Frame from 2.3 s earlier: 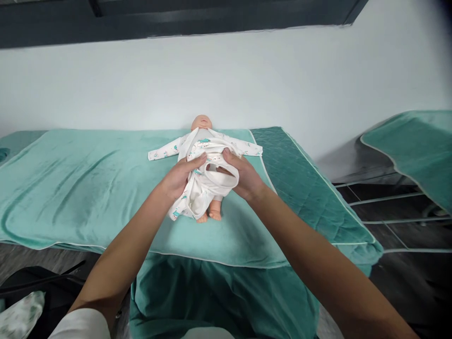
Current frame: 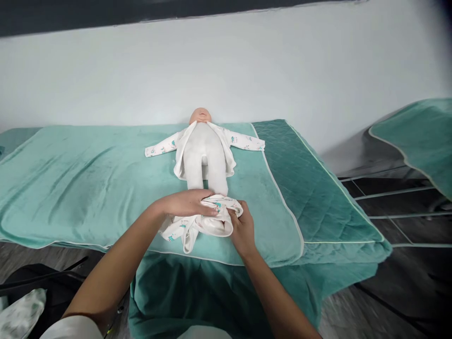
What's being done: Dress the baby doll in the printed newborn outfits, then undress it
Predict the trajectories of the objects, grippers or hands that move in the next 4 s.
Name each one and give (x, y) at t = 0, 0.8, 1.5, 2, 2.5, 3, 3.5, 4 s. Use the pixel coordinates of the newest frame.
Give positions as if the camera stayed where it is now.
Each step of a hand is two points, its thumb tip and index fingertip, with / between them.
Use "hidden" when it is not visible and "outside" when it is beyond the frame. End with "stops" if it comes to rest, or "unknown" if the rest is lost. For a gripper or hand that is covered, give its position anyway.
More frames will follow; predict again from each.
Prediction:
white printed baby pants: (203, 219) (205, 188) (200, 185) (198, 182) (199, 187) (201, 186) (199, 191) (208, 218)
left hand: (220, 214)/(221, 207) (213, 172)/(210, 171) (202, 159)/(202, 168) (200, 157)/(198, 165) (200, 173)/(200, 174) (200, 171)/(200, 174) (191, 172)/(194, 176) (198, 211)/(198, 209)
right hand: (228, 206)/(228, 207) (225, 170)/(226, 172) (201, 166)/(202, 172) (196, 175)/(201, 181) (200, 165)/(205, 166) (197, 170)/(193, 173) (196, 183)/(193, 183) (200, 194)/(196, 195)

